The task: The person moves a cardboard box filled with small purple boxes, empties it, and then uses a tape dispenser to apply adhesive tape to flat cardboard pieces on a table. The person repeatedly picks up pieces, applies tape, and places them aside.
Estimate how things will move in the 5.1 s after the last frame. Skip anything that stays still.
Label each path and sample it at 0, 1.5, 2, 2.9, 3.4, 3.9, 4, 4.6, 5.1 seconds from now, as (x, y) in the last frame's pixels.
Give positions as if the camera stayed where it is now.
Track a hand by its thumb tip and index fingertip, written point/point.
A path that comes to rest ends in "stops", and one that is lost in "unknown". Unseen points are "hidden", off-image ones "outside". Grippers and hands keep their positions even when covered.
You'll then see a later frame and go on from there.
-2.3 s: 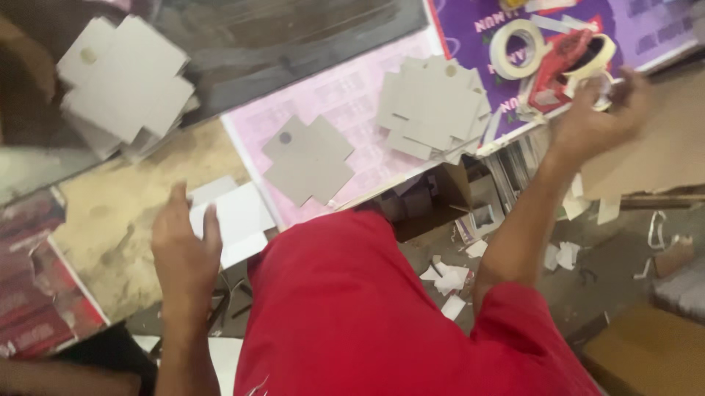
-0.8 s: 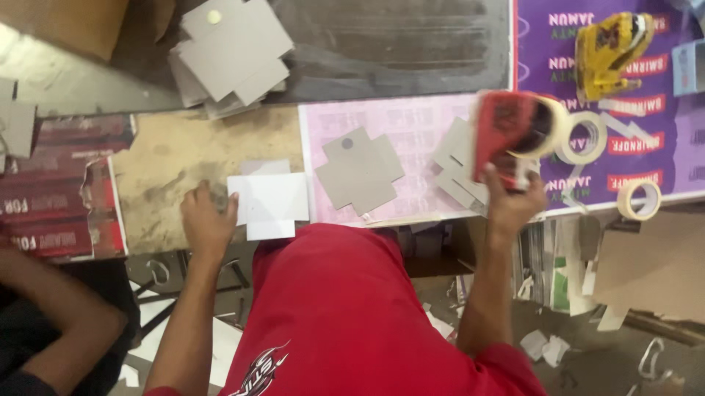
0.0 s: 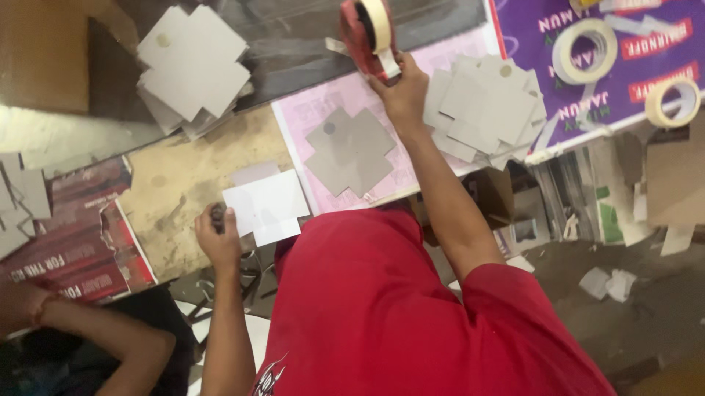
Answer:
red tape dispenser: (369, 37) (373, 62) (373, 62) (373, 62) (373, 62) (373, 62) (373, 62) (373, 62) hidden
open yellow-brown cardboard box: (476, 200) (449, 208) (476, 206) (437, 303) (478, 345) (530, 356) (541, 361) (548, 363) (547, 387)
pile of small purple boxes: hidden (448, 195) (469, 202) (444, 282) (473, 325) (516, 324) (532, 332) (540, 344) (546, 370)
right hand: (366, 75)/(391, 56) (396, 218)/(416, 206) (447, 229)/(446, 222) (435, 343)/(437, 329) outside outside outside outside/(487, 366) (460, 394)/(475, 385)

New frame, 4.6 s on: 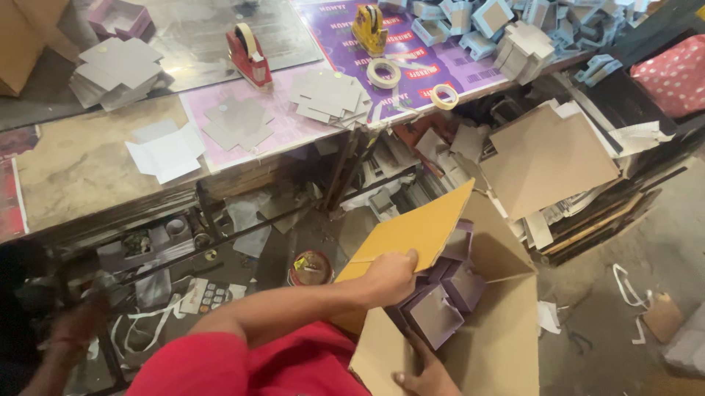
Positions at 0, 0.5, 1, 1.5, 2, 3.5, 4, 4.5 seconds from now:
open yellow-brown cardboard box: (446, 291) (441, 307) (341, 253) (276, 279) (285, 288) outside outside outside
pile of small purple boxes: (443, 291) (438, 301) (321, 244) (265, 277) (269, 290) outside outside outside
left hand: (411, 273)/(410, 266) (408, 263)/(412, 257) (273, 276)/(267, 259) (220, 342)/(214, 338) (242, 362)/(235, 359) (681, 348)/(692, 326) outside outside
right hand: (395, 373)/(405, 330) (380, 359)/(396, 350) (323, 346)/(336, 324) (331, 371)/(310, 326) (350, 358)/(329, 320) outside outside outside

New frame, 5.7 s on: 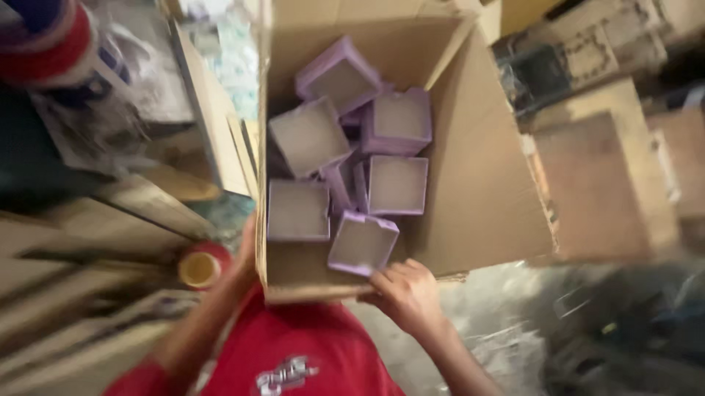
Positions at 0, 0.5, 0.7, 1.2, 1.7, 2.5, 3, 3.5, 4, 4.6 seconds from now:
open yellow-brown cardboard box: (386, 154) outside outside outside outside outside outside outside hidden outside
pile of small purple boxes: (350, 156) outside outside outside outside outside outside outside hidden hidden
left hand: (262, 214)/(286, 218) (349, 10)/(378, 19) outside outside outside outside outside outside outside outside
right hand: (363, 308)/(381, 294) (462, 53)/(479, 33) outside outside outside outside outside outside outside outside

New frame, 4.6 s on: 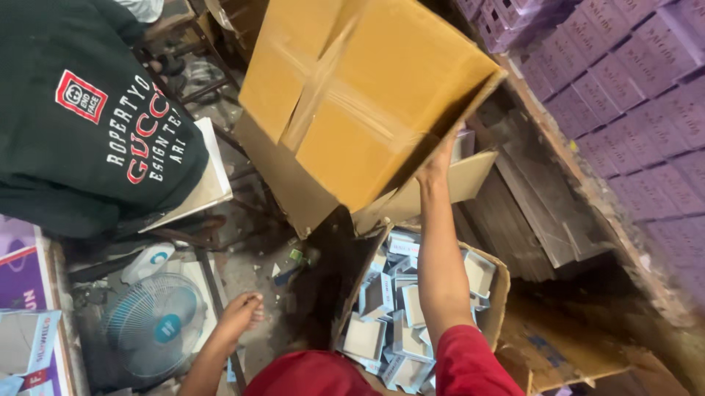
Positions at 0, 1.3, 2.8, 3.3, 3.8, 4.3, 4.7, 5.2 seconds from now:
open yellow-brown cardboard box: (358, 110) (424, 211) outside outside hidden hidden outside outside
left hand: (265, 290)/(269, 289) (285, 364)/(295, 366) outside outside outside outside outside outside
right hand: (453, 120)/(437, 104) (520, 302)/(499, 295) outside unknown

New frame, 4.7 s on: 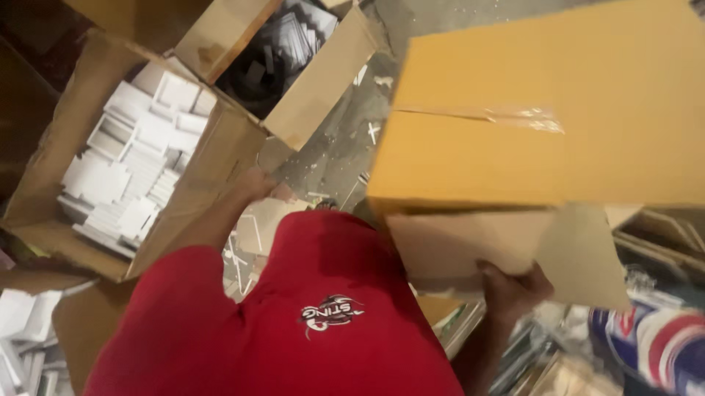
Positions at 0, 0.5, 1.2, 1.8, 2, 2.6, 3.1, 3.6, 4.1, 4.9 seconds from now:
open yellow-brown cardboard box: (529, 154) outside outside outside outside outside outside outside outside outside
left hand: (283, 177)/(273, 176) (434, 112)/(421, 116) outside outside outside outside outside outside outside outside
right hand: (484, 256)/(508, 248) (635, 105)/(651, 108) outside outside outside outside outside outside outside outside

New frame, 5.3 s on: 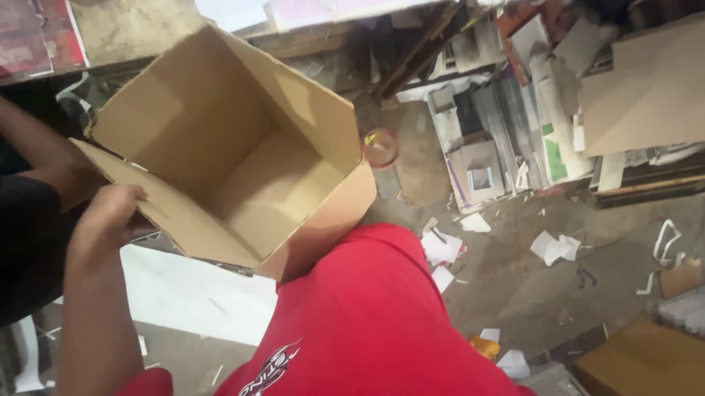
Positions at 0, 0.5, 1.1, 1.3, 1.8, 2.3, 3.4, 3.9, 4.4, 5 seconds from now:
open yellow-brown cardboard box: (237, 160) (240, 170) (293, 172) (309, 168) (317, 160) (312, 168) (368, 130) stops
small bucket with red rim: (379, 148) (379, 148) (379, 148) (379, 148) (385, 152) (397, 136) (440, 132) stops
left hand: (141, 191)/(150, 191) (158, 224)/(164, 224) (264, 207)/(254, 196) (281, 185)/(275, 180) (290, 175)/(288, 174) (282, 193)/(283, 192) (353, 178)/(322, 176) (307, 255)/(290, 256) (268, 254)/(279, 266) (226, 119)/(225, 127)
right hand: (420, 274)/(421, 278) (440, 205)/(442, 209) (421, 198)/(418, 198) (402, 190)/(401, 188) (390, 169)/(393, 168) (410, 154)/(407, 155) (442, 251)/(446, 251) (393, 242)/(424, 245) (382, 230)/(395, 228) (353, 82)/(362, 82)

